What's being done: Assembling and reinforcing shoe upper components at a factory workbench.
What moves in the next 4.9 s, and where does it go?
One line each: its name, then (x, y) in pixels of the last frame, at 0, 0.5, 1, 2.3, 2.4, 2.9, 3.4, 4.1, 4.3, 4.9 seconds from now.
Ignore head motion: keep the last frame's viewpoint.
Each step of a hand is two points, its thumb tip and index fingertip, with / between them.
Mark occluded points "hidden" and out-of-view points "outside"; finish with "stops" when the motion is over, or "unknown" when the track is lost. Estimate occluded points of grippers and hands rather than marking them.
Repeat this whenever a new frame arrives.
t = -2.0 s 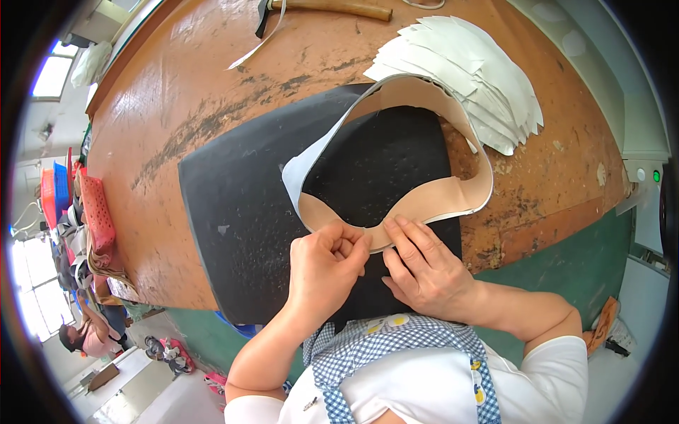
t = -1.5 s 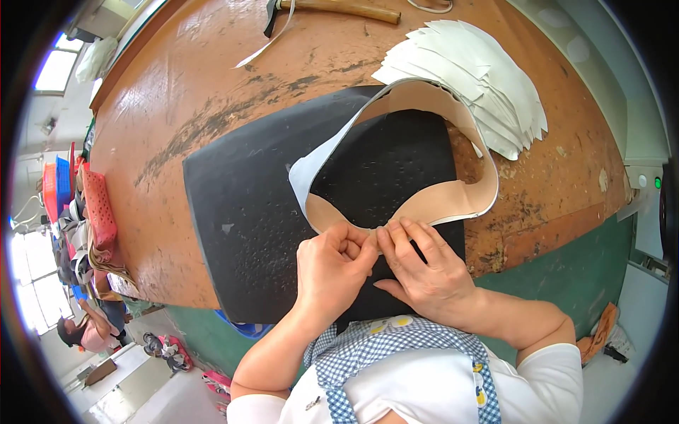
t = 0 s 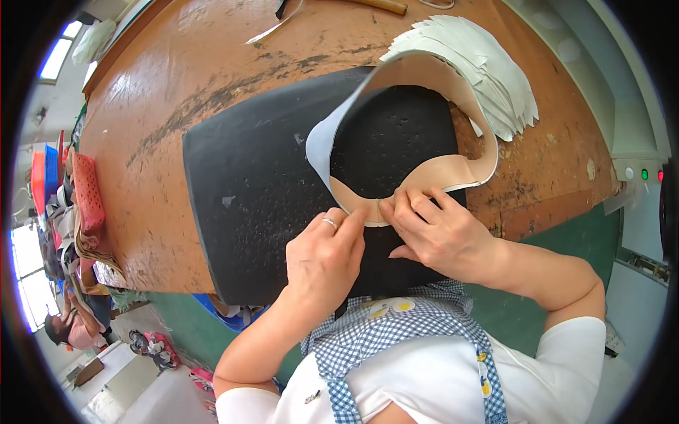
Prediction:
grey shoe upper loop with tan lining: (401, 140) (390, 143) (394, 134) (338, 217) (329, 233) (311, 250) (312, 252) (316, 245) (321, 256) (302, 287)
left hand: (353, 232)/(363, 213) (355, 251)/(375, 211) (431, 220)/(444, 173) (299, 189)/(291, 185) (267, 199)/(261, 179) (259, 221)/(260, 214) (274, 228)/(272, 219) (262, 222)/(263, 207) (269, 233)/(268, 217) (242, 292)/(245, 279)
right hand: (407, 248)/(392, 203) (416, 252)/(396, 218) (466, 183)/(462, 174) (327, 171)/(327, 167) (302, 188)/(301, 180) (280, 201)/(285, 198) (288, 200)/(291, 198) (293, 209)/(299, 200) (288, 219)/(299, 217) (248, 271)/(261, 264)

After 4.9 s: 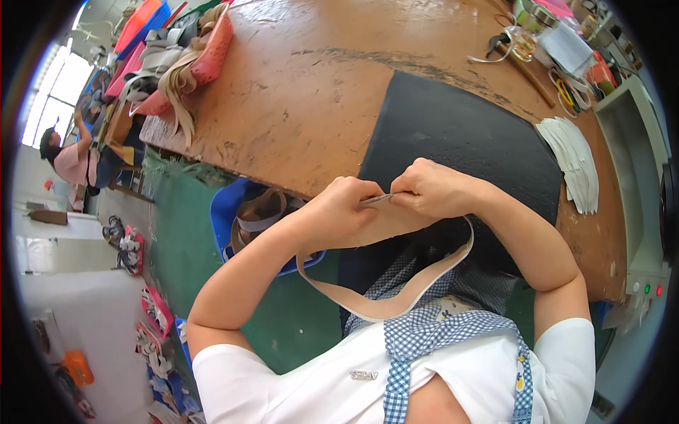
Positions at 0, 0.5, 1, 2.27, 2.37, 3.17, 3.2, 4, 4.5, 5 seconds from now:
grey shoe upper loop with tan lining: (384, 257) (363, 269) (348, 264) (227, 211) (227, 211) (227, 211) (227, 211) hidden hidden hidden
blue plastic bin of shoe uppers: (260, 223) (260, 223) (260, 223) (260, 244) (286, 217) (249, 233) stops
pink perforated basket: (207, 58) (207, 58) (207, 58) (207, 58) (207, 58) (207, 58) (207, 58) (269, 57) (348, 57) (371, 40)
bundle of tan lining strips: (180, 83) (180, 83) (180, 83) (180, 83) (180, 83) (180, 83) (180, 83) (256, 55) (346, 39) outside
bundle of folded grey uppers: hidden hidden hidden hidden hidden (153, 71) (153, 71) outside outside outside
bundle of grey upper loops: (157, 58) (157, 58) (157, 58) (157, 58) (157, 58) (157, 58) (157, 58) (212, 37) outside outside
left hand: (377, 214)/(379, 207) (325, 222)/(323, 220) (291, 234)/(287, 240) (286, 267)/(291, 268) (326, 249)/(336, 253) (220, 235)/(223, 240) (207, 220)/(208, 222) (215, 72)/(223, 70) (276, 50)/(302, 66) outside
right hand: (398, 199)/(405, 203) (339, 216)/(349, 212) (330, 215)/(331, 205) (256, 183)/(232, 171) (267, 174)/(244, 165) (277, 182)/(256, 167) (280, 179)/(259, 164) (262, 195)/(248, 180) (354, 152)/(340, 139) (421, 42)/(344, 65)

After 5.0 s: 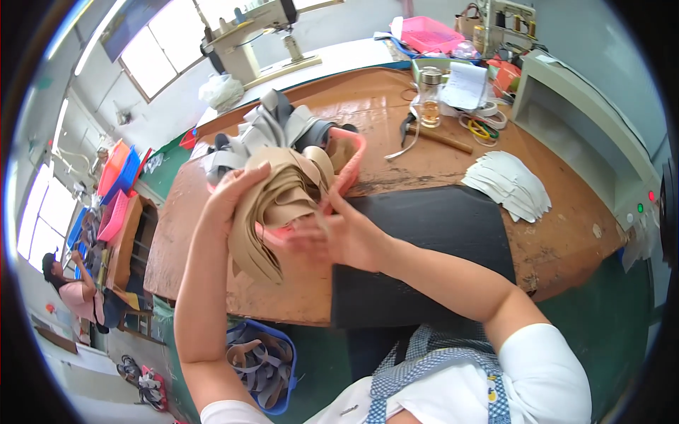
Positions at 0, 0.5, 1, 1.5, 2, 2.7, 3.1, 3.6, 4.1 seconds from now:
pink perforated basket: (308, 191) (308, 191) (308, 191) (298, 184) (297, 195) (297, 195) (297, 195) (288, 200) (282, 193)
bundle of tan lining strips: (284, 191) (382, 90) (403, 153) (387, 140) stops
bundle of folded grey uppers: (308, 129) (308, 129) (308, 129) (308, 129) (308, 129) (308, 129) (309, 132) (298, 132) (266, 122)
bundle of grey upper loops: (253, 138) (253, 138) (253, 138) (253, 138) (253, 138) (253, 138) (253, 138) (253, 138) (228, 162)
thin white tie strip: hidden hidden (269, 162) (271, 165) (288, 164) (240, 233) (316, 391) hidden hidden
left hand: (264, 166)/(271, 172) (376, 102)/(367, 95) (405, 201)/(393, 192) (265, 170)/(258, 163) (286, 166)/(279, 166) (231, 270)/(226, 278) (340, 414)/(338, 415) (252, 234)/(239, 232) (263, 219)/(253, 215)
right hand: (335, 187)/(291, 225) (384, 28)/(369, 34) (395, 144)/(401, 148) (363, 154)/(362, 146) (287, 173)/(297, 156) (288, 178)/(305, 150) (297, 175)/(305, 160) (273, 168)/(295, 149) (255, 116)/(264, 108)

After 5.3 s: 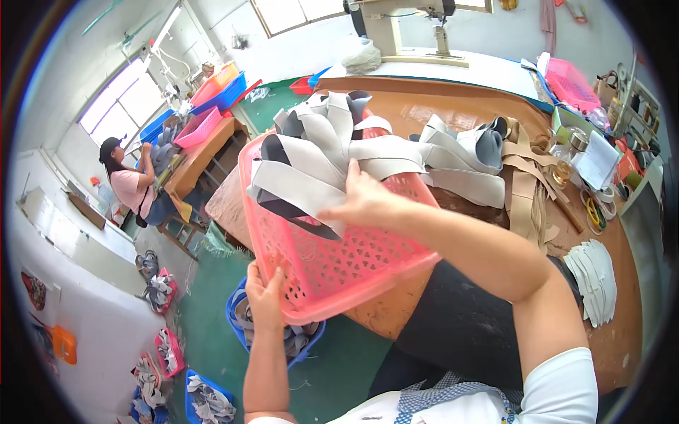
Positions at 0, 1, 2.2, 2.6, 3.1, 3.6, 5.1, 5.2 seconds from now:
pink perforated basket: (334, 233) (295, 215) (349, 112) (397, 124) stops
bundle of grey upper loops: (324, 164) (413, 69) (491, 121) (491, 121) (477, 132) (478, 126) (465, 125) (465, 125)
single grey upper loop: hidden hidden hidden hidden (435, 42) (215, 62) (511, 282) (511, 282)
left hand: (282, 267)/(273, 255) (253, 269)/(244, 261) (332, 122)/(321, 122) (498, 145)/(507, 127) (418, 10)/(428, 13) (185, 6)/(199, 1) (583, 338)/(598, 318) (582, 339)/(597, 316)
right hand: (324, 216)/(353, 169) (441, 63)/(440, 64) (558, 244)/(566, 224) (515, 207)/(533, 176) (458, 151)/(481, 127) (466, 143)/(490, 127) (601, 311)/(602, 309) (601, 310)/(602, 308)

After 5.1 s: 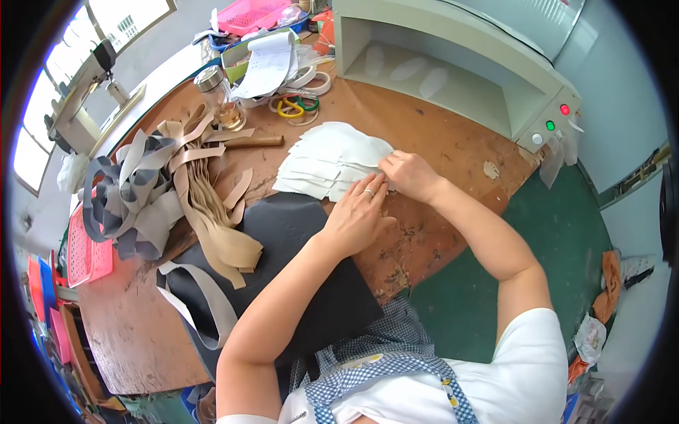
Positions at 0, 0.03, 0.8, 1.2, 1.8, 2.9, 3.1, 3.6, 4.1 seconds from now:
white notched reinforcement piece: hidden hidden (351, 121) (357, 150) (356, 125) (319, 110) (233, 59) (377, 200) (392, 229)
white notched reinforcement piece: hidden hidden hidden hidden hidden hidden hidden (366, 147) (388, 177)
left hand: (386, 220)/(383, 189) (387, 219)/(383, 186) (396, 230)/(385, 189) (373, 189)/(362, 170) (348, 142)/(336, 144) (313, 122)/(308, 124) (245, 72)/(243, 81) (341, 229)/(358, 205) (349, 194)/(359, 176)
right hand: (391, 171)/(390, 169) (390, 171)/(389, 169) (351, 100)/(349, 98) (378, 124)/(375, 123) (352, 175)/(355, 151) (349, 175)/(352, 153) (348, 173)/(353, 155) (379, 156)/(366, 156) (382, 184)/(386, 187)

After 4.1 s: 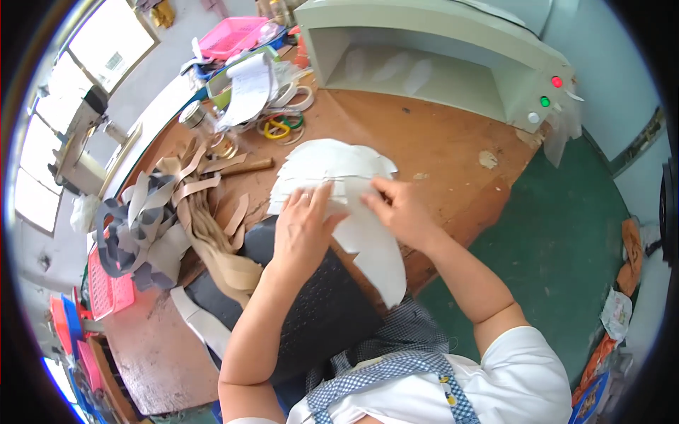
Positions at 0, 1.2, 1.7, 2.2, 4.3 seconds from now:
stack of white reinforcement pieces: (329, 173) (329, 173) (329, 173) (327, 179) (304, 174)
white notched reinforcement piece: (375, 244) (447, 60) stops
white notched reinforcement piece: (337, 207) (406, 203) (469, 71) (470, 81) (470, 81)
left hand: (330, 213)/(336, 195) (372, 230)/(369, 219) (341, 245)/(339, 236) (335, 208)/(321, 201) (256, 174)/(253, 168)
right hand: (366, 195)/(372, 197) (429, 202)/(417, 194) (458, 88)/(459, 81) (374, 199)/(367, 193) (304, 134)/(301, 119)

